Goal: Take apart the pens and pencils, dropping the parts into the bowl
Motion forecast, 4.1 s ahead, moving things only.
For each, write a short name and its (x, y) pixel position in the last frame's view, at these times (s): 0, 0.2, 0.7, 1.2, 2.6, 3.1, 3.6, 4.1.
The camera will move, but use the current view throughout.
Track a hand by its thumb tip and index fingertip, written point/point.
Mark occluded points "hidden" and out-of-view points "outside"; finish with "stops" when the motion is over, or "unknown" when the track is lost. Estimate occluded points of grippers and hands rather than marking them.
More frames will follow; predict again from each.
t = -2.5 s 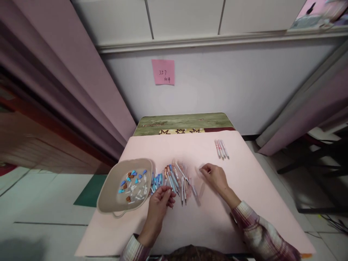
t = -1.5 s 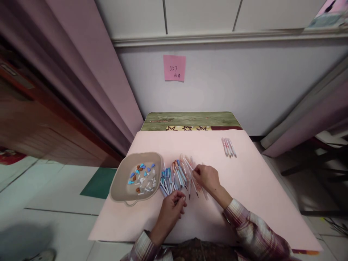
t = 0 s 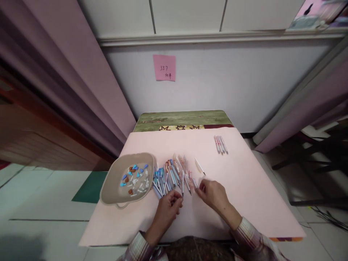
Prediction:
translucent pink pen barrel: (198, 167) (198, 167) (198, 167) (198, 167) (198, 167) (198, 167) (199, 173) (195, 177)
white pen refill: (201, 167) (201, 167) (201, 167) (201, 167) (182, 179) (178, 174) (177, 170) (180, 172)
pink pen top section: (196, 185) (195, 185) (184, 190) (161, 175) (169, 174) (166, 170) (163, 167) (166, 168)
left hand: (183, 200)/(182, 201) (183, 198)/(181, 199) (183, 185)/(185, 188) (169, 177)/(169, 177) (175, 174)/(176, 174) (170, 171)/(172, 170) (168, 166)/(170, 166) (171, 167)/(172, 167)
right hand: (199, 188)/(202, 191) (199, 190)/(201, 193) (191, 190)/(191, 193) (206, 172)/(207, 173) (201, 176)/(199, 172) (199, 170)/(202, 169) (204, 178)/(201, 174) (198, 179)/(195, 176)

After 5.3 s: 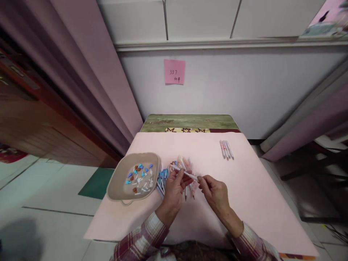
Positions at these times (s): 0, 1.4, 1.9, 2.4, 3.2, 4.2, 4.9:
translucent pink pen barrel: (192, 177) (192, 178) (194, 179) (192, 179) (220, 148) stops
white pen refill: hidden hidden hidden hidden hidden (188, 181) (215, 169)
left hand: (185, 169)/(184, 171) (186, 170)/(185, 172) (186, 171)/(185, 171) (187, 171)/(186, 171) (190, 179)/(188, 180) (177, 183)/(176, 183) (181, 184)/(180, 185)
right hand: (199, 178)/(200, 186) (197, 181)/(197, 187) (195, 183)/(197, 182) (196, 183)/(196, 182) (223, 155)/(225, 157) (185, 189)/(189, 190) (212, 177)/(211, 177)

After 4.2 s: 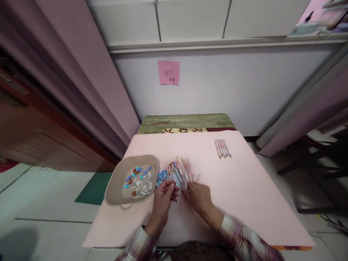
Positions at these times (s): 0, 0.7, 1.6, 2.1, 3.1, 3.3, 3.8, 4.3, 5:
white pen refill: (187, 181) (213, 167) (205, 167) (197, 160) (200, 173) (204, 171) (188, 176) stops
pink pen top section: hidden hidden hidden (188, 163) (179, 170) (178, 167) (175, 170) stops
left hand: (176, 184)/(175, 184) (180, 185)/(179, 185) (179, 185)/(178, 186) (177, 186)/(176, 187) (181, 170)/(180, 171) (177, 168)/(176, 168) (178, 169)/(176, 167) (178, 169)/(176, 169) (185, 173)/(183, 173)
right hand: (184, 189)/(189, 190) (211, 176)/(209, 176) (199, 172)/(200, 175) (192, 164)/(193, 166) (192, 176)/(191, 171) (200, 175)/(198, 173) (199, 180)/(200, 182) (200, 181)/(201, 184) (197, 181)/(198, 184)

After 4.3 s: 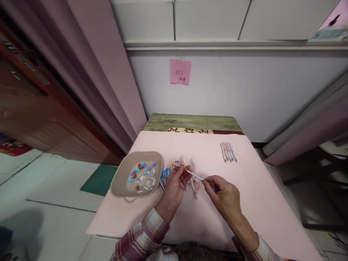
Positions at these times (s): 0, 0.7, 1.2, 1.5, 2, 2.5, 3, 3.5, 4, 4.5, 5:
white pen refill: (195, 175) (195, 177) (196, 178) (195, 178) (194, 181) (202, 203) (200, 200) (185, 177) (186, 185) (181, 180) (181, 186)
pink pen top section: (182, 167) (184, 169) (184, 169) (185, 171) (186, 173) (194, 180) (192, 178) (174, 169) (174, 176) (166, 174) (165, 180)
left hand: (184, 168)/(182, 168) (191, 172)/(189, 172) (190, 171)/(188, 172) (191, 173)/(189, 175) (190, 174)/(187, 175) (199, 185)/(198, 186) (196, 181)/(196, 183) (181, 171)/(180, 172) (181, 180)/(180, 180) (173, 176)/(173, 176) (173, 183)/(173, 182)
right hand: (206, 182)/(207, 184) (203, 182)/(203, 184) (202, 182)/(203, 184) (202, 182)/(202, 183) (198, 186)/(200, 193) (191, 167)/(194, 175) (190, 166)/(191, 171) (193, 184)/(192, 185) (195, 192)/(192, 195) (211, 185)/(209, 178) (207, 187)/(202, 182)

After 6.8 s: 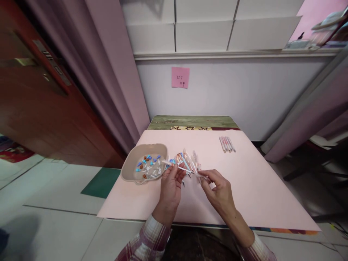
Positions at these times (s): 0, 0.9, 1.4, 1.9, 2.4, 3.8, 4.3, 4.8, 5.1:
pink pen top section: (169, 163) (178, 167) (178, 165) (181, 166) (182, 164) hidden hidden hidden hidden
translucent pink pen barrel: (203, 177) (195, 177) (193, 176) (196, 178) (193, 175) (215, 139) (218, 139) stops
left hand: (178, 165)/(177, 165) (186, 170)/(186, 170) (186, 170)/(185, 170) (187, 169)/(185, 170) (188, 167)/(186, 168) (193, 151)/(191, 154) (187, 163)/(185, 167) (184, 171)/(183, 175) (185, 170)/(183, 174)
right hand: (204, 179)/(198, 174) (200, 182)/(198, 180) (198, 181)/(199, 183) (196, 180)/(197, 180) (196, 177)/(196, 184) (218, 144)/(219, 147) (217, 144)/(219, 148) (195, 160)/(196, 162) (193, 167)/(196, 169)

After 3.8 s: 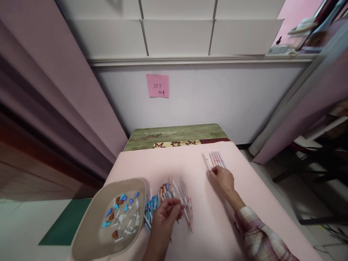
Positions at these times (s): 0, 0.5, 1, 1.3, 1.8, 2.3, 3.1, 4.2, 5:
white pen refill: (180, 198) (180, 198) (179, 202) (181, 205) (206, 208) (190, 219) (191, 218) (183, 222) (161, 201)
pink pen top section: hidden hidden hidden hidden hidden (184, 229) (164, 198) (173, 211) (151, 198)
left hand: (181, 204)/(179, 203) (174, 221)/(173, 221) (170, 237)/(169, 238) (171, 238)/(170, 239) (179, 239)/(178, 240) (181, 241)/(179, 243) (163, 198)/(164, 199) (178, 207)/(179, 208) (154, 196)/(155, 194)
right hand: (211, 172)/(212, 174) (210, 172)/(213, 175) (185, 202)/(187, 205) (184, 212)/(187, 214) (204, 196)/(203, 198) (189, 227)/(195, 229) (186, 216)/(185, 208) (183, 213)/(188, 208) (195, 191)/(195, 197)

